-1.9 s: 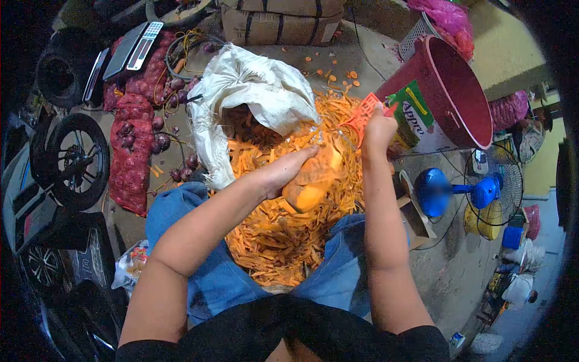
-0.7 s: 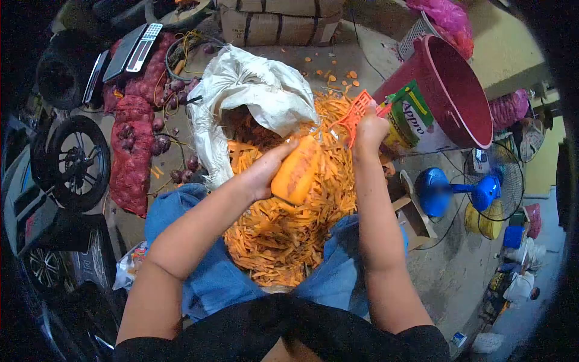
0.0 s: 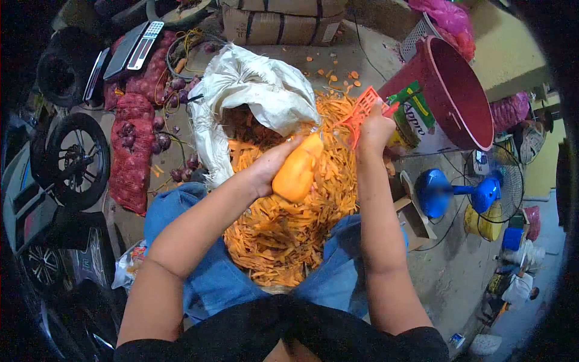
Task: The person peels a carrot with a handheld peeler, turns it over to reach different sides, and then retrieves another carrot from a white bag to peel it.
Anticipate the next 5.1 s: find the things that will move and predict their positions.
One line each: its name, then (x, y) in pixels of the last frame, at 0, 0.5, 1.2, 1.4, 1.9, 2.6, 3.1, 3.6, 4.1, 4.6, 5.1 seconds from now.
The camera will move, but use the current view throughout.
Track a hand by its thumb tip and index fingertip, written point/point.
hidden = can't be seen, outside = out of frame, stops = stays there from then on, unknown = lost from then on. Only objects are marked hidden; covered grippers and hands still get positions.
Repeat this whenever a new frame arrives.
large thick carrot: (298, 169) (303, 169) (295, 178) (313, 197) (299, 181) (301, 176) (286, 167) (301, 182) (281, 154) (276, 151) (283, 146)
orange plastic peeler: (359, 115) (341, 122) (299, 146) (357, 118) (315, 134) (322, 127) (361, 118) (332, 116) (339, 111) (324, 153) (321, 175)
red-handled knife: (392, 110) (373, 110) (333, 118) (382, 112) (347, 114) (353, 111) (389, 112) (365, 107) (374, 101) (325, 121) (313, 146)
left hand: (301, 137)/(317, 152) (304, 137)/(320, 151) (290, 136)/(307, 143) (315, 157)/(326, 168) (301, 146)/(318, 159) (305, 145)/(320, 158) (286, 141)/(303, 151) (301, 152)/(317, 164) (294, 164)/(282, 134) (287, 151)/(276, 129) (292, 157)/(285, 120)
right hand: (377, 100)/(369, 107) (361, 103)/(356, 112) (318, 111)/(315, 119) (373, 103)/(370, 110) (334, 107)/(331, 114) (339, 104)/(336, 112) (374, 107)/(369, 113) (354, 99)/(351, 107) (364, 89)/(359, 95) (333, 133)/(334, 128) (315, 155)/(330, 151)

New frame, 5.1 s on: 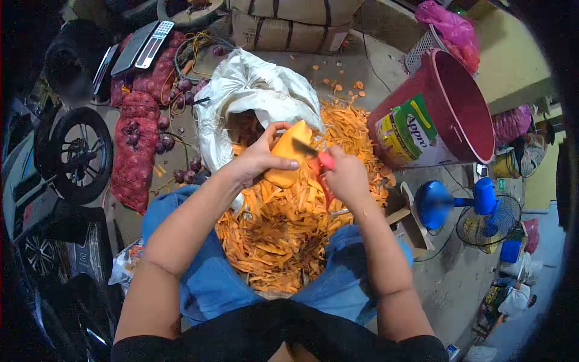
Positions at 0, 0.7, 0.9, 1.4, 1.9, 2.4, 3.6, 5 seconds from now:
large thick carrot: (289, 154) (291, 153) (290, 155) (288, 154) (291, 154) (278, 158) (304, 200) (282, 162)
orange plastic peeler: (324, 184) (333, 170) (335, 166) (325, 177) (321, 180) (332, 151) (350, 127) (324, 132)
red-handled knife: (318, 155) (340, 139) (339, 135) (321, 145) (322, 151) (348, 129) (378, 123) (363, 112)
left hand: (297, 165)/(291, 128) (296, 167)/(298, 138) (294, 167)/(298, 139) (290, 153)/(296, 140) (295, 180)/(298, 142) (286, 172)/(282, 134) (304, 162)/(321, 178) (278, 134)/(295, 143)
right hand: (319, 164)/(334, 160) (340, 148)/(346, 148) (342, 144)/(347, 143) (327, 155)/(332, 153) (318, 163)/(326, 156) (339, 133)/(336, 134) (366, 111)/(360, 122) (344, 107)/(336, 112)

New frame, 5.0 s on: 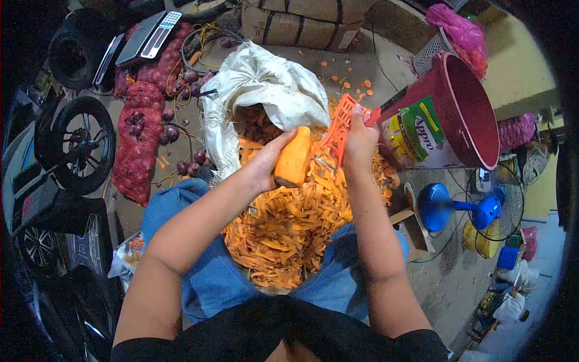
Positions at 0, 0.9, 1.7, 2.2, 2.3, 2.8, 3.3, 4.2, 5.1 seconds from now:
large thick carrot: (293, 158) (304, 182) (298, 174) (300, 175) (300, 169) (294, 150) (302, 147) (306, 149) (300, 124)
orange plastic peeler: (337, 130) (335, 131) (342, 128) (358, 124) (333, 136) (338, 140) (290, 194) (328, 156) (317, 174)
red-handled knife: (377, 112) (377, 112) (385, 112) (397, 112) (381, 110) (365, 120) (319, 123) (340, 122) (320, 135)
left hand: (291, 130)/(308, 140) (308, 151)/(322, 166) (302, 145)/(316, 161) (302, 148)/(317, 162) (297, 137)/(316, 151) (306, 138)/(300, 127) (316, 162)/(309, 132) (300, 174)/(306, 136) (296, 142)/(292, 107)
right hand: (359, 106)/(350, 111) (360, 107)/(352, 113) (367, 106)/(359, 113) (377, 107)/(369, 112) (359, 108)/(352, 113) (348, 116)/(345, 125) (292, 150)/(283, 143) (326, 121)/(321, 121) (320, 150)/(326, 146)

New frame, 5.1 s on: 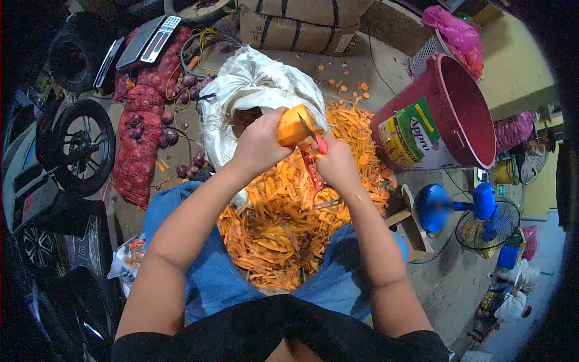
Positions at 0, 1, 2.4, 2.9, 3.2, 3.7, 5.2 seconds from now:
large thick carrot: (295, 126) (310, 162) hidden hidden hidden hidden hidden
orange plastic peeler: (313, 174) (311, 190) (457, 155) (417, 131) (402, 132) (388, 120) (381, 124)
red-handled knife: (315, 137) hidden (448, 163) (440, 127) (427, 118) (410, 106) (404, 107)
left hand: (292, 143)/(287, 110) (306, 182)/(314, 142) (259, 161)/(259, 154) (263, 142)/(260, 139) (277, 127)/(273, 117) (275, 126)/(270, 117) (271, 124)/(268, 116)
right hand: (316, 150)/(321, 147) (302, 162)/(302, 161) (469, 147)/(463, 141) (428, 116)/(421, 114) (411, 114)/(407, 115) (397, 102)/(395, 107) (391, 105)/(391, 109)

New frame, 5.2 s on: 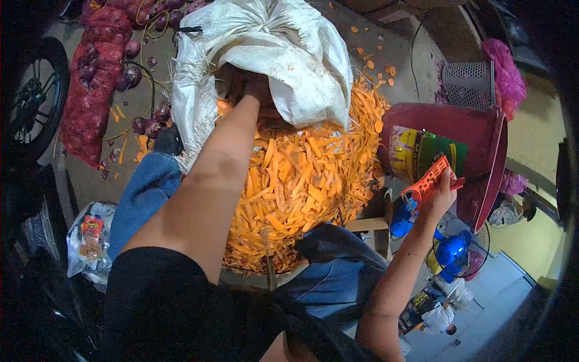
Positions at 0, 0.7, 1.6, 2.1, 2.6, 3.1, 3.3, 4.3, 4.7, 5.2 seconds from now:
small slender carrot: hidden hidden (344, 226) (352, 266) (356, 272) (364, 272) (356, 279) (370, 264) (369, 246) (373, 278)
orange plastic peeler: (426, 179) (429, 183) (410, 230) (393, 242) (407, 222) (431, 208) (392, 265) (415, 246) (416, 243) (434, 202)
red-handled knife: (461, 182) (464, 185) (459, 226) (450, 234) (456, 224) (465, 218) (447, 256) (464, 245) (468, 244) (466, 213)
left hand: (271, 85)/(270, 71) (254, 78)/(254, 72) (357, 204)/(361, 227) (371, 241)/(373, 258) (372, 252)/(373, 264) (374, 257)/(374, 270) (376, 256)/(374, 270) (379, 248)/(384, 258) (377, 239)/(387, 234) (386, 264)/(386, 273)
right hand: (450, 168)/(445, 170) (452, 170)/(447, 175) (447, 222)/(427, 218) (438, 225)/(421, 231) (449, 212)/(429, 209) (460, 206)/(449, 199) (456, 249)/(441, 239) (463, 237)/(446, 227) (462, 229)/(443, 231) (463, 197)/(447, 195)

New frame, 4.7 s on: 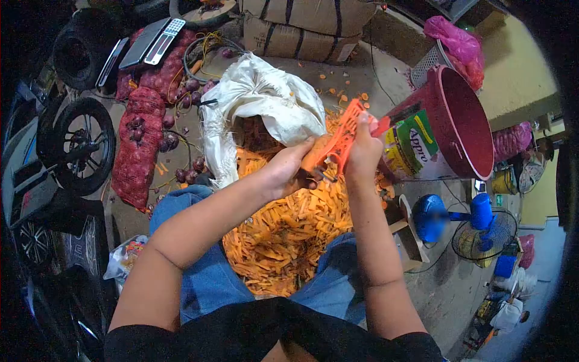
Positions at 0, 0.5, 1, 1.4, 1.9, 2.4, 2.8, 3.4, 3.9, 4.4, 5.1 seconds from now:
small slender carrot: (316, 156) (322, 169) (321, 171) (319, 170) (324, 177) (323, 169) (315, 172) (310, 163) (307, 162) (311, 174) (310, 177)
orange plastic peeler: (340, 138) (367, 129) (371, 125) (355, 127) (373, 123) (365, 125) (340, 133) (358, 128) (327, 142) (330, 139) (335, 135)
red-handled knife: (385, 122) (400, 123) (405, 122) (395, 119) (409, 119) (400, 120) (383, 119) (402, 118) (374, 125) (374, 124) (377, 120)
left hand: (311, 142)/(329, 149) (319, 149)/(332, 165) (318, 151)/(331, 168) (316, 149)/(330, 169) (321, 156)/(334, 172) (316, 146)/(328, 162) (317, 146)/(329, 163) (313, 141)/(326, 157) (309, 143)/(327, 150) (313, 146)/(326, 158) (310, 148)/(325, 168)
right hand: (365, 113)/(353, 122) (384, 113)/(374, 120) (389, 112)/(379, 117) (379, 110)/(372, 114) (392, 109)/(386, 111) (383, 112)/(375, 114) (366, 110)/(359, 115) (382, 110)/(374, 111) (355, 114)/(341, 120) (355, 115)/(345, 123) (360, 111)/(351, 117)

